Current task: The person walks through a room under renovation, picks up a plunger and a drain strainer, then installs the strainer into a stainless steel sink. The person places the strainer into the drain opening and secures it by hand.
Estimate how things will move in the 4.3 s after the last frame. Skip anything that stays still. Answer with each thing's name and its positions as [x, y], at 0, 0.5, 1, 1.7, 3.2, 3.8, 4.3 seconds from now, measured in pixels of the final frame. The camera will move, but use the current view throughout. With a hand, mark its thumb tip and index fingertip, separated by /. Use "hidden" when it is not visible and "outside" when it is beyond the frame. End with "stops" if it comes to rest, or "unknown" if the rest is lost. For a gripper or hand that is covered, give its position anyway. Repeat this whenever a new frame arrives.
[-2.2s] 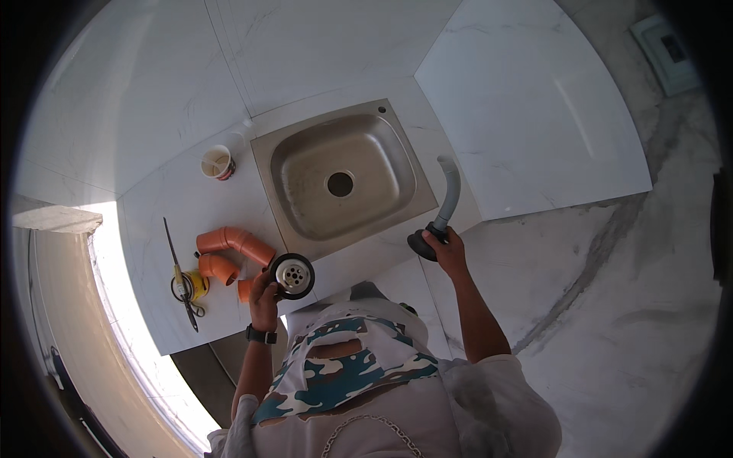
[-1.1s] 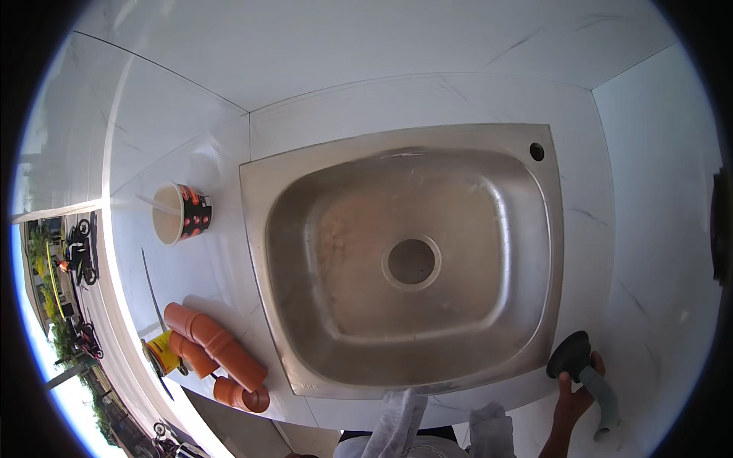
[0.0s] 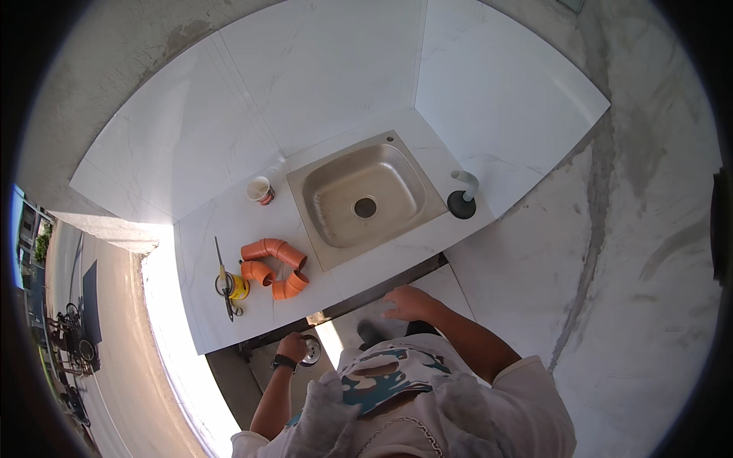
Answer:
steel drain strainer body: [308, 350] [422, 334] [452, 350] [396, 333] [356, 267] stops
slotted steel strainer basket: hidden hidden hidden hidden [348, 269] [372, 253] [362, 256]
black rubber gasket ring: hidden [421, 335] [457, 353] [398, 334] hidden hidden hidden
left hand: [300, 341]/[301, 339] [409, 342]/[408, 331] [451, 364]/[453, 349] [396, 345]/[393, 335] [343, 272]/[343, 267] [368, 254]/[368, 256] [355, 251]/[367, 253]
right hand: [383, 317]/[388, 302] [417, 358]/[427, 320] [454, 366]/[454, 329] [408, 348]/[390, 314] [351, 259]/[356, 271] [376, 245]/[381, 253] [371, 245]/[371, 232]

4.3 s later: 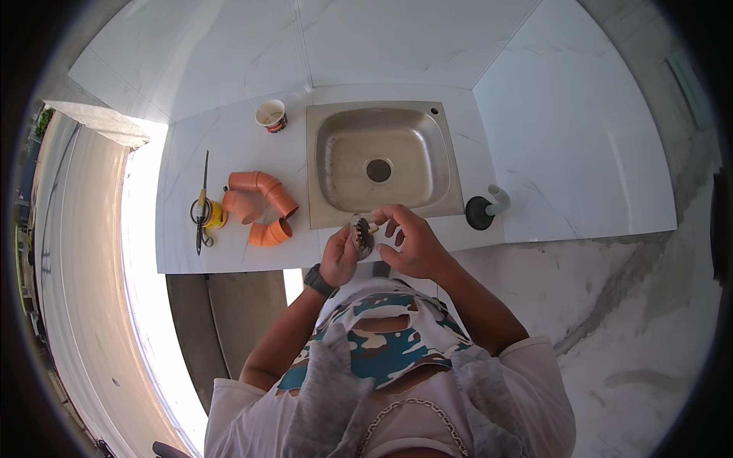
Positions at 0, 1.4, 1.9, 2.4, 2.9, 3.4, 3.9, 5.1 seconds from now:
slotted steel strainer basket: [361, 237] [346, 240] [338, 249] [327, 243] [327, 227] [322, 219] [324, 211] [338, 206]
black rubber stopper disc: [365, 235] [345, 237] [335, 246] [341, 224] [334, 219] [328, 219] [331, 210] [343, 205]
small brass threaded nut: [374, 230] hidden hidden hidden [342, 214] [340, 212] [339, 210] hidden
left hand: [355, 230]/[367, 236] [327, 234]/[332, 237] [321, 235]/[320, 237] [311, 222]/[311, 225] [320, 210]/[321, 214] [320, 209]/[321, 205] [315, 201]/[320, 196] [333, 210]/[334, 202]
right hand: [377, 236]/[381, 219] [351, 248]/[355, 236] [342, 250]/[339, 242] [347, 220]/[338, 222] [344, 218]/[340, 212] [334, 223]/[333, 213] [341, 214]/[339, 206] [352, 206]/[345, 200]

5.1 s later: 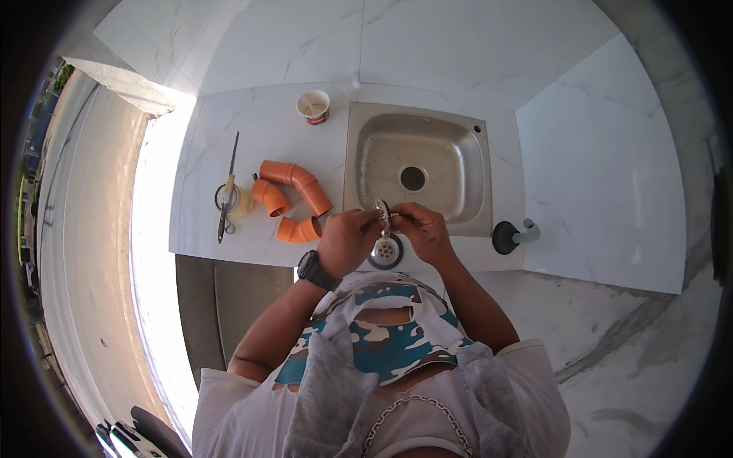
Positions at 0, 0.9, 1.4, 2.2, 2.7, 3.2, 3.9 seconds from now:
slotted steel strainer basket: [383, 219] [394, 221] [395, 218] [400, 218] [396, 219] stops
black rubber stopper disc: [387, 219] [400, 218] [401, 216] [406, 215] [403, 218] stops
left hand: [379, 224]/[380, 214] [388, 224]/[391, 212] [391, 222]/[392, 209] [395, 217]/[395, 213] [392, 215]/[393, 222] [382, 215]/[385, 203] [387, 226]/[390, 216]
right hand: [395, 220]/[389, 212] [406, 221]/[400, 214] [407, 220]/[400, 213] [409, 221]/[404, 210] [407, 225]/[404, 216] stops

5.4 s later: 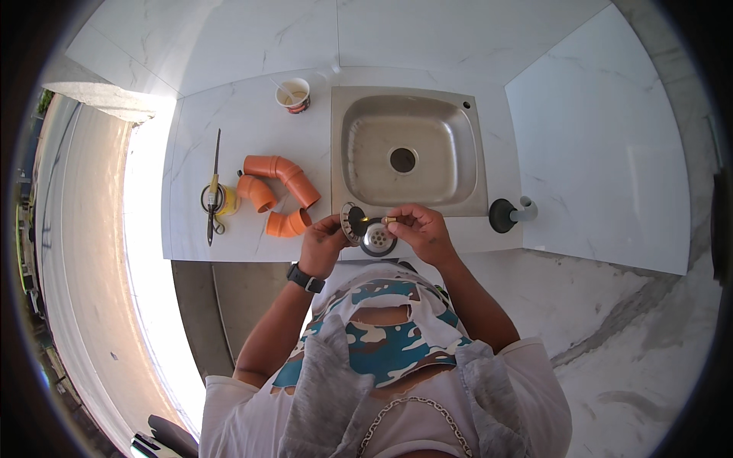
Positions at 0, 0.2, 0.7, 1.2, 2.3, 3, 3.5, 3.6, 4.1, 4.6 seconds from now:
slotted steel strainer basket: [352, 223] [339, 240] [324, 235] [318, 231] stops
black rubber stopper disc: [357, 221] [343, 239] hidden hidden hidden hidden hidden hidden hidden hidden
small brass threaded nut: [391, 220] [380, 229] [391, 238] [417, 237] hidden hidden [418, 235] stops
black rubber gasket ring: [378, 237] [378, 237] [378, 237] [378, 237] [378, 237] [379, 238] [457, 236] [473, 236] stops
left hand: [350, 227]/[355, 219] [338, 241]/[340, 237] [319, 242]/[325, 233] [352, 245]/[350, 232] [376, 243]/[367, 224] [376, 244]/[363, 230] [372, 255]/[359, 229] [370, 252]/[356, 231] [365, 257]/[352, 236] [355, 264]/[351, 250]
right hand: [393, 225]/[388, 217] [380, 231]/[378, 227] [390, 242]/[392, 236] [411, 241]/[417, 235] [389, 233]/[395, 234] [390, 242]/[390, 237] [470, 245]/[468, 242] [481, 246]/[481, 242] [397, 254]/[404, 235] [376, 254]/[379, 224]

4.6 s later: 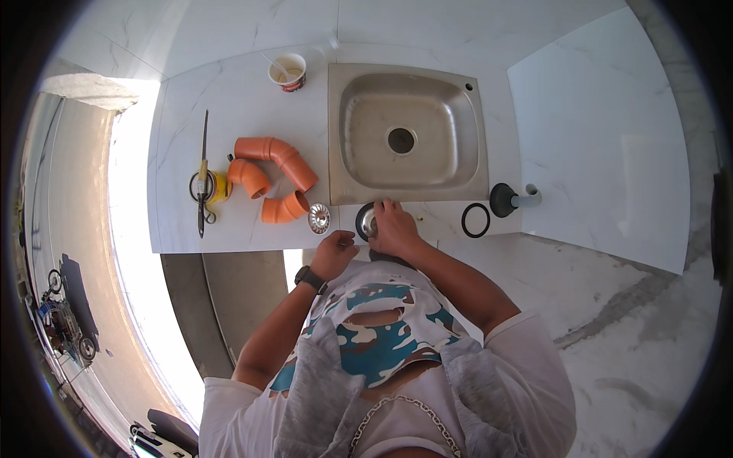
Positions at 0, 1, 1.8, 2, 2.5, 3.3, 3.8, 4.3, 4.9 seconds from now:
steel drain strainer body: [373, 222] [328, 243] [339, 240] [337, 232] [333, 234] [337, 235] [349, 231] [343, 232] [343, 233]
left hand: [355, 249]/[350, 235] [312, 250]/[313, 247] [323, 247]/[323, 244] [320, 240]/[321, 236] [317, 241]/[316, 238] [319, 242]/[320, 239] [331, 236]/[331, 233] stops
right hand: [376, 238]/[379, 208] [381, 152]/[398, 131] [388, 179]/[386, 152] [414, 163]/[411, 156] [388, 178]/[388, 152] [403, 179]/[396, 159] [402, 179]/[396, 160] [397, 178]/[392, 159] [391, 179]/[394, 161]

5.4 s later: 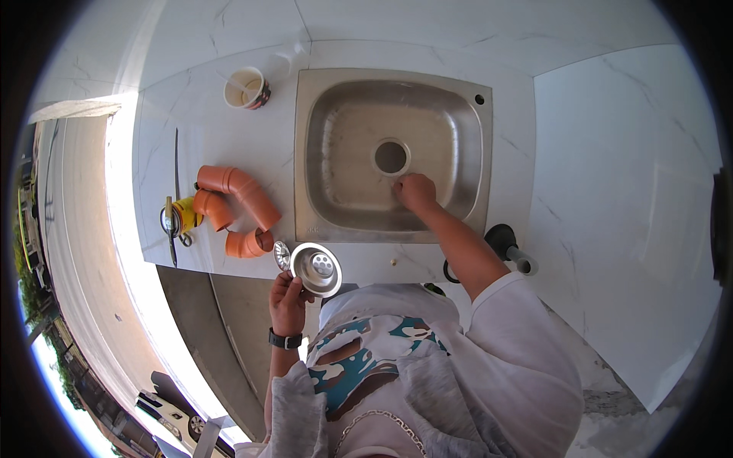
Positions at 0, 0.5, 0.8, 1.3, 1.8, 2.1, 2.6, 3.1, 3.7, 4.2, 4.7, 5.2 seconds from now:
steel drain strainer body: [315, 270] [339, 252] [338, 250] [341, 254] [339, 253] [341, 248] [335, 251] [332, 252] [332, 252] [332, 255] [331, 260] [327, 261]
left hand: [295, 277]/[296, 273] [315, 257]/[316, 252] [313, 256]/[316, 251] [318, 260]/[320, 257] [317, 258]/[318, 255] [317, 255]/[319, 250] [312, 257]/[315, 254] [310, 258]/[312, 255] [310, 259]/[311, 255] [311, 262]/[312, 258] [309, 267]/[311, 263] [306, 268]/[306, 264]
right hand: [394, 185]/[399, 166] [407, 196]/[397, 175] [416, 156]/[408, 137] [403, 183]/[410, 164] [403, 186]/[410, 165] [398, 193]/[399, 170] [409, 188]/[410, 165] [404, 192]/[407, 169] [393, 195]/[404, 168] [362, 193]/[381, 167] [365, 177]/[377, 147] [391, 167]/[402, 143]

